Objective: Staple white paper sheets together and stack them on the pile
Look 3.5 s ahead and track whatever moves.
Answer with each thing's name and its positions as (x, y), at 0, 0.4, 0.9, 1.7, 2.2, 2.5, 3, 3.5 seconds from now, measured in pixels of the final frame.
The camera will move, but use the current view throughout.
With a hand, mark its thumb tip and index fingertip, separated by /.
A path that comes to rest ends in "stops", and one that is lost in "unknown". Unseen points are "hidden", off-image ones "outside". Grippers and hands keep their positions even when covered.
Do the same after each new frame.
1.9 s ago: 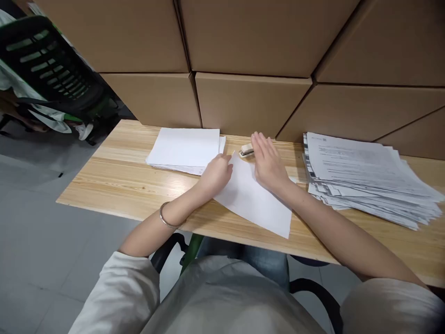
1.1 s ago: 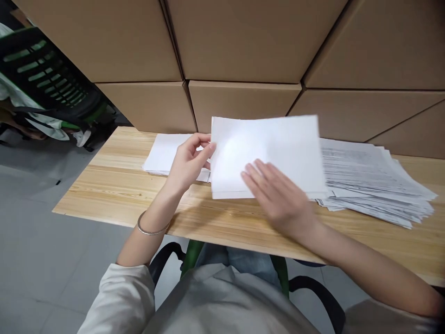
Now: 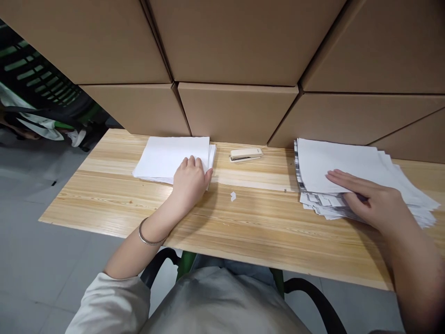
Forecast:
white paper sheets: (172, 157) (172, 157) (175, 158) (242, 208) (251, 210) stops
left hand: (209, 169)/(199, 163) (205, 169)/(199, 166) (206, 173)/(203, 180) (211, 170)/(201, 162) (209, 167)/(202, 164) (203, 166)/(200, 162) (203, 169)/(205, 168) (197, 170)/(198, 157)
right hand: (348, 192)/(325, 178) (313, 180)/(302, 171) (247, 191)/(239, 178) (266, 194)/(264, 197) (273, 191)/(274, 196) stops

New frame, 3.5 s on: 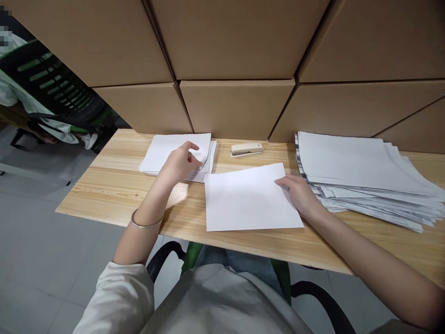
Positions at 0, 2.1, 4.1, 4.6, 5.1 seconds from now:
white paper sheets: (251, 199) (252, 198) (265, 168) (262, 168) (268, 168)
left hand: (199, 164)/(199, 152) (197, 157)/(202, 166) (225, 155)/(223, 161) (228, 158)/(224, 157) (227, 157)/(225, 163)
right hand: (275, 181)/(277, 186) (277, 178)/(282, 186) (302, 162)/(312, 171) (296, 165)/(299, 159) (295, 164)/(297, 170)

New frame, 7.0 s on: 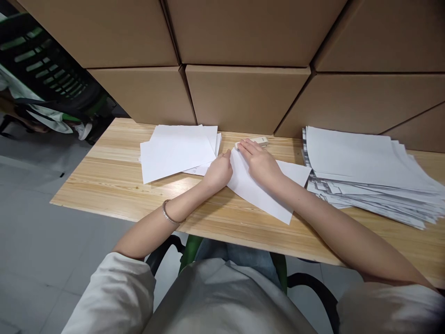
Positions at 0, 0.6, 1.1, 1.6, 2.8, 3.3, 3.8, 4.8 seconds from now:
white paper sheets: (263, 187) (257, 183) (332, 124) (359, 152) (358, 157) stops
white paper sheets: (175, 158) (175, 158) (175, 158) (175, 158) (180, 158) (231, 179) (260, 207) (260, 198)
left hand: (228, 160)/(232, 154) (228, 165)/(229, 146) (215, 141)/(218, 129) (215, 147)/(211, 142) (222, 168)/(213, 160) (262, 213)/(266, 206) (218, 155)/(206, 142) (211, 157)/(209, 162)
right hand: (251, 157)/(235, 145) (233, 201)/(236, 163) (313, 168)/(295, 140) (371, 166)/(343, 152) (272, 167)/(259, 187) (261, 181)/(260, 193) (276, 185)/(277, 190) (278, 178)/(277, 180)

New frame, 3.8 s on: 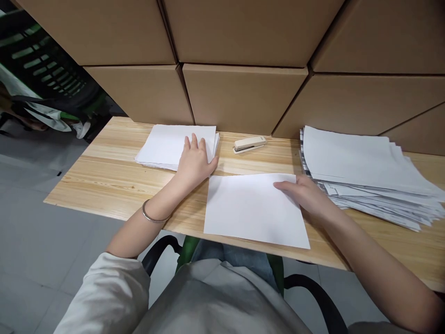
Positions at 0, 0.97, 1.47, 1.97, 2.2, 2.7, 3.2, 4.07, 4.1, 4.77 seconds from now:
white paper sheets: (254, 208) (255, 199) (252, 195) (253, 197) (253, 203) (263, 205) (277, 191) (280, 164) (280, 164) (268, 167)
left hand: (216, 155)/(204, 142) (209, 157)/(207, 162) (202, 156)/(196, 153) (207, 158)/(203, 147) (207, 152)/(207, 152) (247, 171)/(234, 177) (241, 172)/(245, 156) (222, 153)/(224, 147) (223, 153)/(224, 146) (218, 149)/(219, 144)
right hand: (273, 185)/(274, 190) (276, 179)/(274, 181) (273, 178)/(270, 180) (272, 180)/(270, 182) (272, 182)/(273, 186) (272, 172)/(270, 186) (292, 174)/(294, 183) (307, 167)/(307, 147) (302, 169)/(306, 146) (296, 165)/(294, 156)

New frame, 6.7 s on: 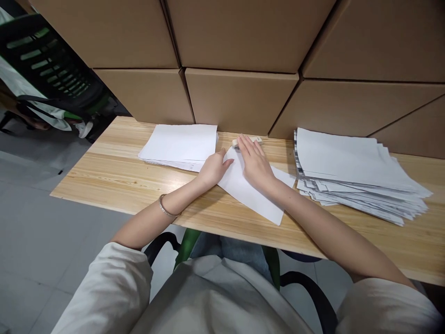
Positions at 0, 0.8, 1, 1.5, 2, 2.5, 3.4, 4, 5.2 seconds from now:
white paper sheets: (255, 190) (250, 143) (301, 124) (334, 151) (341, 155) (338, 157) stops
white paper sheets: (179, 143) (179, 143) (179, 143) (179, 143) (179, 143) (179, 143) (188, 143) (229, 168) (319, 116)
left hand: (231, 159)/(229, 158) (221, 135)/(221, 147) (209, 129)/(212, 133) (214, 134)/(212, 134) (214, 147)/(207, 139) (216, 155)/(207, 147) (219, 152)/(211, 158) (251, 188)/(239, 187) (218, 136)/(221, 140)
right hand: (248, 158)/(236, 139) (263, 171)/(248, 147) (299, 161)/(278, 140) (328, 164)/(305, 153) (337, 169)/(314, 157) (283, 173)/(269, 160) (247, 174)/(245, 177) (248, 178)/(254, 182) (300, 144)/(297, 154)

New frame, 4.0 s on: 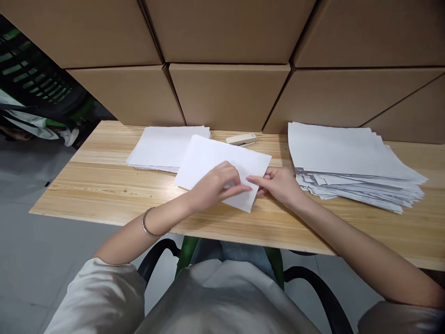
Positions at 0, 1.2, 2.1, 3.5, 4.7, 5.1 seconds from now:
white paper sheets: (222, 170) (316, 106) (254, 160) (251, 207) (245, 183) (246, 185)
left hand: (248, 189)/(236, 189) (210, 135)/(212, 139) (219, 148)/(221, 149) (232, 171)/(230, 176) (213, 166)/(218, 162) (214, 163)/(218, 158)
right hand: (244, 177)/(250, 181) (295, 139)/(292, 149) (283, 164)/(296, 127) (276, 178)/(266, 168) (269, 169)/(265, 165) (242, 154)/(229, 137)

